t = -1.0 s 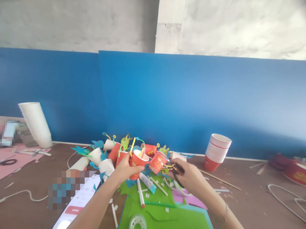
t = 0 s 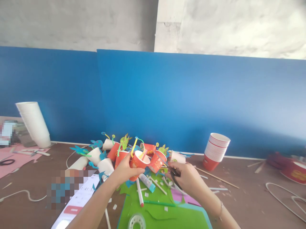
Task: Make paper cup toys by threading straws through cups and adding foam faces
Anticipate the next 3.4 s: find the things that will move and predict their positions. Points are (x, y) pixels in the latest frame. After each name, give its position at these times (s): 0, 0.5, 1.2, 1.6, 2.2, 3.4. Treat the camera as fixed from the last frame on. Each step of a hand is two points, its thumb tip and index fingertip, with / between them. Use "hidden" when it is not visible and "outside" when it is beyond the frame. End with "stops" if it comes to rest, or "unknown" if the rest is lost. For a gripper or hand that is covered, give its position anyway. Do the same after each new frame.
red paper cup with straws: (139, 165) (145, 169) (146, 176) (146, 176) (147, 172) (148, 176)
black-handled scissors: (173, 170) (170, 177) (170, 179) (171, 179) (170, 177) (169, 182)
left hand: (145, 170)/(139, 155) (147, 182)/(146, 161) (148, 191)/(151, 169) (148, 192)/(150, 168) (147, 185)/(147, 155) (147, 190)/(151, 161)
right hand: (168, 173)/(171, 176) (159, 176)/(163, 175) (159, 179)/(163, 178) (159, 179)/(168, 181) (159, 178)/(165, 180) (158, 183)/(162, 181)

